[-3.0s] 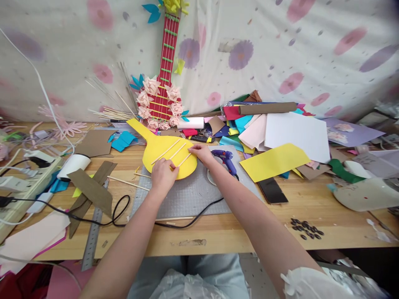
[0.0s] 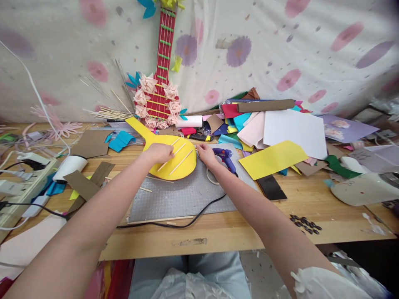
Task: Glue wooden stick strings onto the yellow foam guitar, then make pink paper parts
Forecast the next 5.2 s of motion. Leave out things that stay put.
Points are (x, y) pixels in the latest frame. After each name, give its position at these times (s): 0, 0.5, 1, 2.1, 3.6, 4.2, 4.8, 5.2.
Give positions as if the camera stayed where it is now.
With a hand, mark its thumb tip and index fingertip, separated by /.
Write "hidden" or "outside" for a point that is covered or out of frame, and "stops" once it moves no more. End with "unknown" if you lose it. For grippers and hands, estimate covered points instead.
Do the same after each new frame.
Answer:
left hand: (174, 155)/(169, 155) (177, 157)/(174, 158) (177, 157)/(173, 158) (181, 159)/(175, 159) (177, 156)/(173, 159) (175, 156)/(172, 158) (172, 155)/(175, 151) (178, 159)/(173, 161)
right hand: (197, 145)/(196, 149) (197, 145)/(197, 147) (196, 144)/(196, 147) (193, 147)/(196, 146) (187, 148)/(196, 148) (188, 149)/(195, 147) (193, 143)/(197, 147) (195, 141)/(198, 147)

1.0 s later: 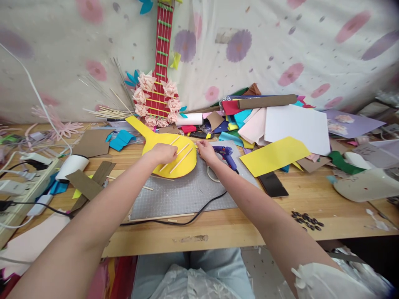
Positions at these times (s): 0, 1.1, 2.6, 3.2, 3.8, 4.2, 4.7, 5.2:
right hand: (196, 142)/(196, 145) (193, 145)/(197, 144) (187, 146)/(196, 146) (188, 147)/(196, 145) (193, 141)/(197, 145) (195, 138)/(198, 145) stops

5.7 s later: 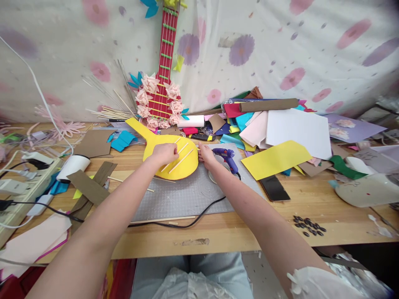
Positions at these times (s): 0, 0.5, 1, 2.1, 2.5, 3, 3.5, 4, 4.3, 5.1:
medium wooden stick: (176, 141) (176, 141) (176, 141) (176, 141) (163, 148) (165, 148) (167, 149) (168, 150) (169, 150) (176, 145)
left hand: (176, 155)/(174, 154) (176, 154)/(175, 153) (176, 155)/(174, 154) (153, 154)/(150, 155) (159, 155)/(155, 156) (162, 156)/(159, 157) (163, 156)/(160, 156) (164, 155)/(161, 156) (165, 155)/(161, 155) (173, 160)/(169, 162)
right hand: (198, 141)/(200, 147) (197, 143)/(201, 145) (196, 139)/(198, 141) (186, 133)/(186, 137) (182, 130)/(182, 137) (181, 130)/(181, 138) (184, 130)/(182, 138) (185, 130)/(183, 139) (185, 130)/(183, 139) (198, 142)/(194, 147)

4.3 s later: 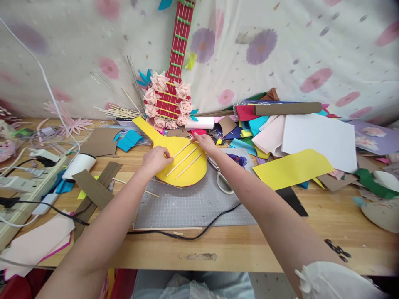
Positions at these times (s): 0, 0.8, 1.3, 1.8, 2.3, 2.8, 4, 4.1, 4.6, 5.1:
long wooden skewer: (162, 182) (162, 182) (162, 182) (162, 182) (162, 182) (162, 182) (159, 188) (159, 190) (156, 179) (190, 210)
left hand: (172, 158)/(168, 158) (180, 165)/(177, 167) (188, 169)/(184, 168) (187, 169)/(184, 168) (185, 161)/(180, 161) (161, 153)/(158, 155) (150, 186)/(153, 183) (149, 187)/(149, 188) (146, 179)/(144, 179) (186, 198)/(191, 190)
right hand: (194, 133)/(191, 141) (207, 146)/(202, 151) (208, 148)/(202, 153) (208, 149)/(202, 153) (209, 147)/(203, 151) (205, 143)/(200, 147) (218, 167)/(216, 169) (221, 169)/(218, 171) (223, 168)/(222, 171) (208, 164)/(207, 170)

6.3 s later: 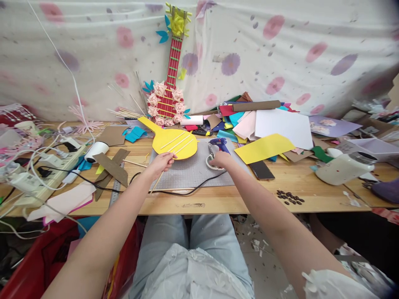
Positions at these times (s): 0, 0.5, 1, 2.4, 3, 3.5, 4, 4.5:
long wooden skewer: (163, 172) (159, 135) (167, 132) (158, 152) (147, 160) (147, 159) (154, 173) (153, 178)
white-handled scissors: (211, 157) (210, 158) (209, 158) (184, 142) (168, 150) (168, 152) (199, 140) (204, 147)
left hand: (176, 154)/(176, 159) (172, 128)/(170, 127) (178, 128)/(177, 126) (166, 137)/(165, 139) (158, 146)/(155, 148) (158, 148)/(155, 148) (165, 172)/(167, 172) (147, 168)/(150, 165)
right hand: (210, 163)/(214, 163) (210, 163)/(214, 162) (214, 163)/(216, 162) (179, 148)/(186, 142) (167, 156)/(172, 152) (167, 155)/(173, 156) (199, 146)/(200, 144) (205, 152)/(207, 151)

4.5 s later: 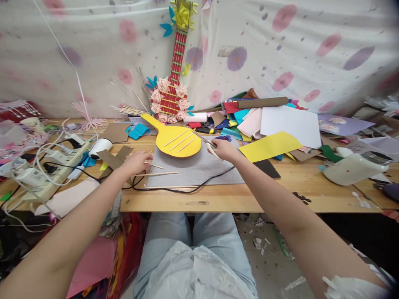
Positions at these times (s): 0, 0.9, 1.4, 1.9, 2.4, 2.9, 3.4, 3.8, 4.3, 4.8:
thin wooden stick: (147, 163) (168, 128) (173, 131) (173, 132) (173, 133) (174, 132) (173, 133) (173, 133) (176, 131) (177, 128)
left hand: (151, 165)/(154, 162) (174, 128)/(170, 126) (176, 132)/(174, 131) stops
right hand: (209, 150)/(211, 149) (208, 145)/(211, 146) (209, 147)/(210, 147) (208, 147)/(210, 148) (207, 146)/(209, 147) (208, 146)/(209, 148) (208, 146)/(209, 148) (208, 146)/(208, 147) (205, 143)/(207, 145) (206, 142)/(207, 144)

